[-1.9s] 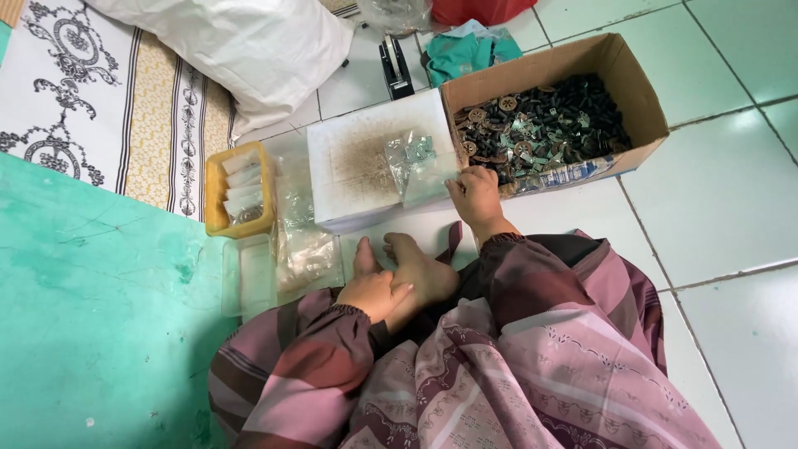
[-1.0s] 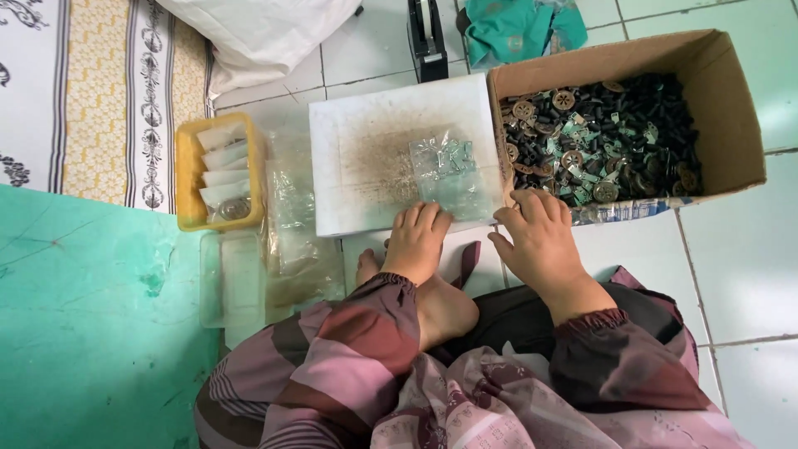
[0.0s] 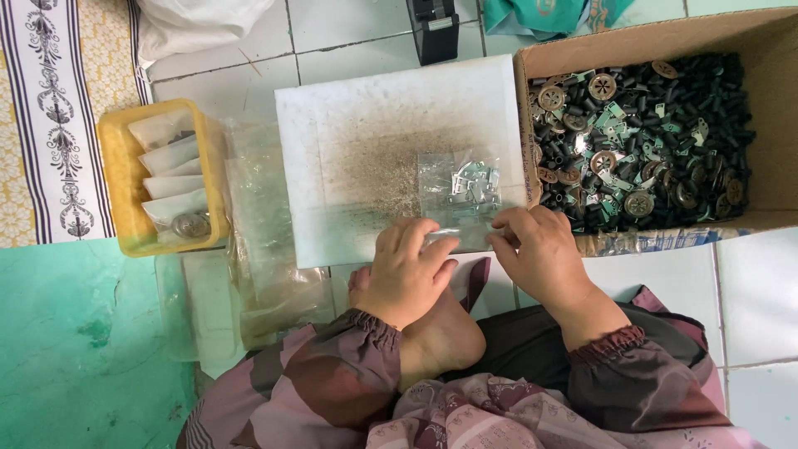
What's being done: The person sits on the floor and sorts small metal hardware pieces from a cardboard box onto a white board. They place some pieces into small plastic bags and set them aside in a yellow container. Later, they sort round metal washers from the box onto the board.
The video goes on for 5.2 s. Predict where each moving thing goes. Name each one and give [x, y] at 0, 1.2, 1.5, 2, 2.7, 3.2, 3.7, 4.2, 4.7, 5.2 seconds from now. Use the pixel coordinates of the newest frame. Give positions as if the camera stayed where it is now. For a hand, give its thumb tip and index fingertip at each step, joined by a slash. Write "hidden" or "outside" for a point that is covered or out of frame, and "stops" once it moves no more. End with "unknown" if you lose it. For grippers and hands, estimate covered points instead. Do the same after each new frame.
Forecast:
small clear bag of metal pieces: [459, 197] [480, 320] [461, 193] [443, 204] [458, 207] [464, 210] [466, 209] [464, 207] [467, 205] [446, 194]
strip of clear tape: hidden hidden hidden hidden hidden [443, 23] [438, 23] [443, 29] [438, 27] [488, 196]
left hand: [449, 259]/[452, 242] [452, 320]/[448, 324] [445, 241]/[439, 238] [432, 247]/[426, 229] [459, 280]/[461, 233] [459, 270]/[458, 230] [460, 281]/[465, 235] [469, 294]/[469, 238] [467, 288]/[469, 236] [442, 236]/[442, 207]
right hand: [496, 239]/[498, 222] [510, 292]/[506, 287] [512, 229]/[513, 231] [480, 237]/[476, 230] [487, 219]/[494, 205] [450, 14]/[457, 14] [443, 2]/[445, 11] [447, 36]/[453, 43] [452, 34]/[456, 50] [496, 219]/[493, 212]

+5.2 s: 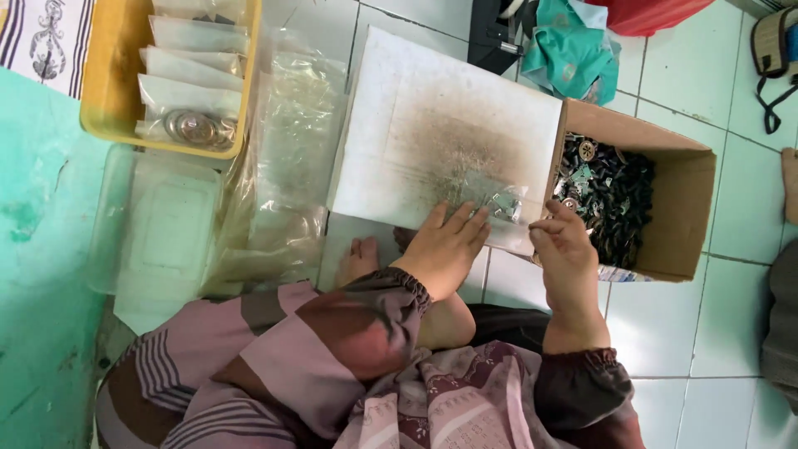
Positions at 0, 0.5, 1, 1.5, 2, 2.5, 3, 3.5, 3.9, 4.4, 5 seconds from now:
small clear bag of metal pieces: [493, 200] [503, 203] [503, 199] [503, 199] [484, 203] [479, 204] [354, 201] [196, 107] stops
strip of clear tape: [534, 212] [520, 211] [515, 213] hidden hidden hidden hidden hidden hidden hidden hidden
left hand: [484, 235]/[490, 210] [483, 243]/[497, 223] [482, 249]/[498, 228] [473, 235]/[478, 224] [468, 214]/[452, 215] [449, 269]/[446, 251] [337, 201]/[323, 179] [175, 162]/[159, 141] [439, 292]/[425, 297] [460, 342]/[414, 318] outside/[411, 436]
right hand: [536, 233]/[532, 227] [511, 222]/[513, 216] [512, 219]/[527, 209] [509, 225]/[518, 195] [478, 242]/[506, 211] [504, 241]/[502, 236] [393, 205]/[388, 197] [284, 160]/[285, 132] [408, 324]/[408, 309] [471, 303]/[479, 274] [544, 356]/[505, 342]

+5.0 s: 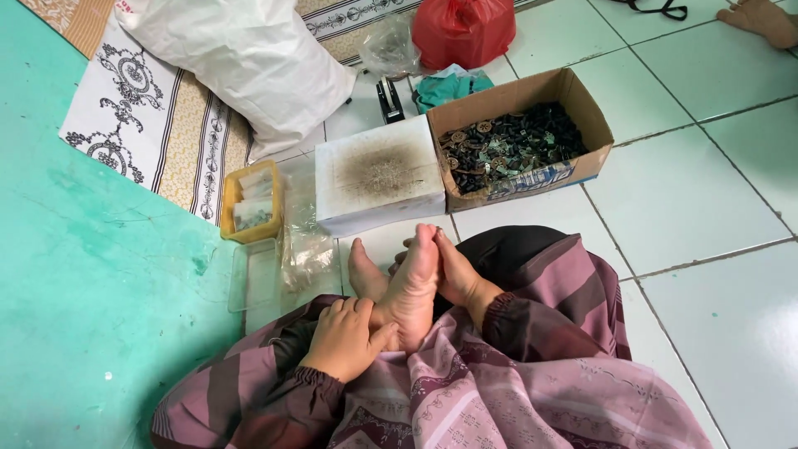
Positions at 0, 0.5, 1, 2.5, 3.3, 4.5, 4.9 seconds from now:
left hand: [392, 326]/[369, 313] [455, 338]/[428, 316] [467, 308]/[447, 299] [494, 210]/[492, 200] [489, 215]/[488, 198] [488, 220]/[489, 204] [490, 209]/[488, 189]
right hand: [439, 232]/[416, 239] [526, 311]/[516, 301] [559, 264]/[564, 262] [509, 185]/[505, 180] [507, 169]/[513, 159] [478, 197]/[478, 186] [481, 186]/[479, 185]

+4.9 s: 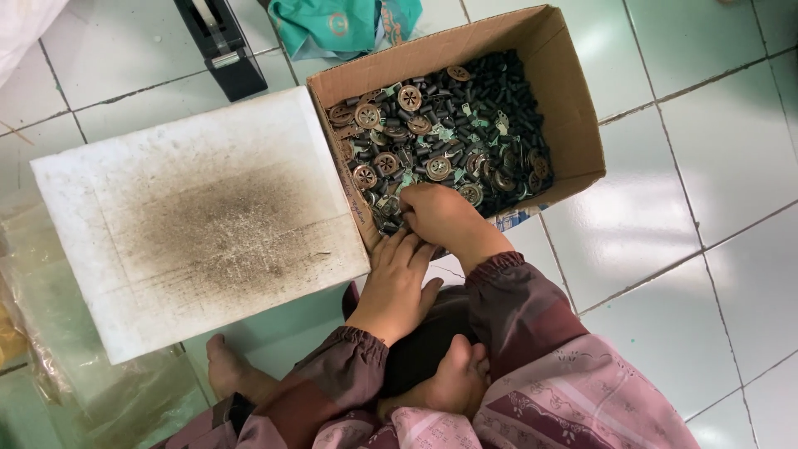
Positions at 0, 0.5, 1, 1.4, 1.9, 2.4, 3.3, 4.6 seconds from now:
round metal washer with cutouts: [401, 203] [317, 220] [284, 228] stops
left hand: [440, 283]/[433, 247] [306, 263]/[294, 233] [312, 258]/[288, 225] [446, 270]/[442, 235] [433, 281]/[427, 241] [437, 285]/[429, 240] [285, 211]/[276, 194] [420, 259]/[412, 238]
right hand: [411, 212]/[405, 205] [328, 219]/[321, 206] [317, 221]/[312, 198] [482, 168]/[479, 151] [389, 169]/[381, 153] [400, 191]/[396, 170] [331, 217]/[319, 206] [442, 177]/[449, 171]

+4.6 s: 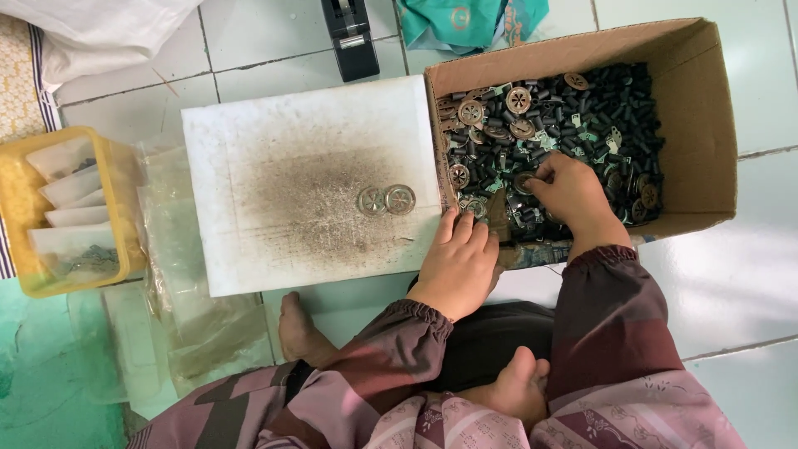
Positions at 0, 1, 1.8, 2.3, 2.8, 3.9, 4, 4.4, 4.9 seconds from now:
round metal washer with cutouts: [525, 183] [402, 216] hidden hidden hidden hidden hidden hidden [401, 222]
round metal washer with cutouts: hidden hidden [474, 187] [383, 204] [383, 215] stops
round copper-toned washer with cutouts: [458, 176] [458, 176] [458, 176] [458, 176] [462, 176] [385, 181] [390, 186] [381, 191] [381, 191]
left hand: [494, 262]/[489, 240] [403, 219]/[388, 181] [469, 227]/[468, 202] [389, 213]/[376, 186] [473, 237]/[467, 212] [396, 231]/[369, 152] [400, 233]/[373, 155] [467, 236]/[460, 210] [470, 252]/[463, 239]
right hand: [531, 184]/[539, 179] [491, 176]/[493, 166] [490, 193]/[488, 183] [397, 207]/[397, 196] [473, 178]/[471, 159] [393, 184]/[387, 164] [402, 182]/[395, 164] [516, 211]/[512, 195] [485, 209]/[489, 203]

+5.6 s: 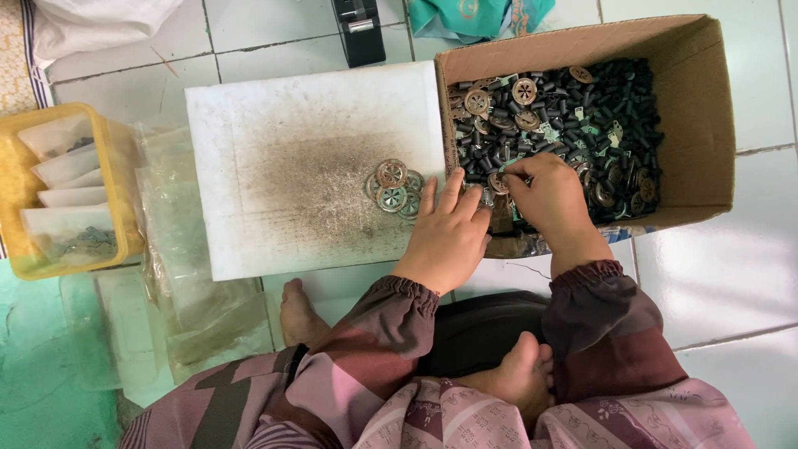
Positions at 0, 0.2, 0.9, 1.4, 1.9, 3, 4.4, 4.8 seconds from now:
round metal washer with cutouts: [500, 182] [467, 174] [413, 206] [391, 212] [391, 212] hidden hidden hidden
round metal washer with cutouts: hidden hidden [495, 186] [500, 185] [497, 187] [407, 209] [384, 205] hidden
round metal washer with cutouts: hidden hidden hidden hidden hidden hidden [480, 153] [362, 205]
left hand: [482, 231]/[479, 214] [435, 198]/[434, 182] [397, 199]/[389, 161] [491, 244]/[490, 227] [500, 248]/[500, 216] [402, 211]/[400, 147] [394, 255]/[389, 223] [349, 222]/[345, 199]
right hand: [509, 179]/[507, 170] [469, 185]/[470, 165] [421, 197]/[419, 192] [502, 200]/[508, 177] [513, 177]/[519, 176] [424, 212]/[422, 190] [487, 172]/[492, 161] [373, 215]/[365, 202]

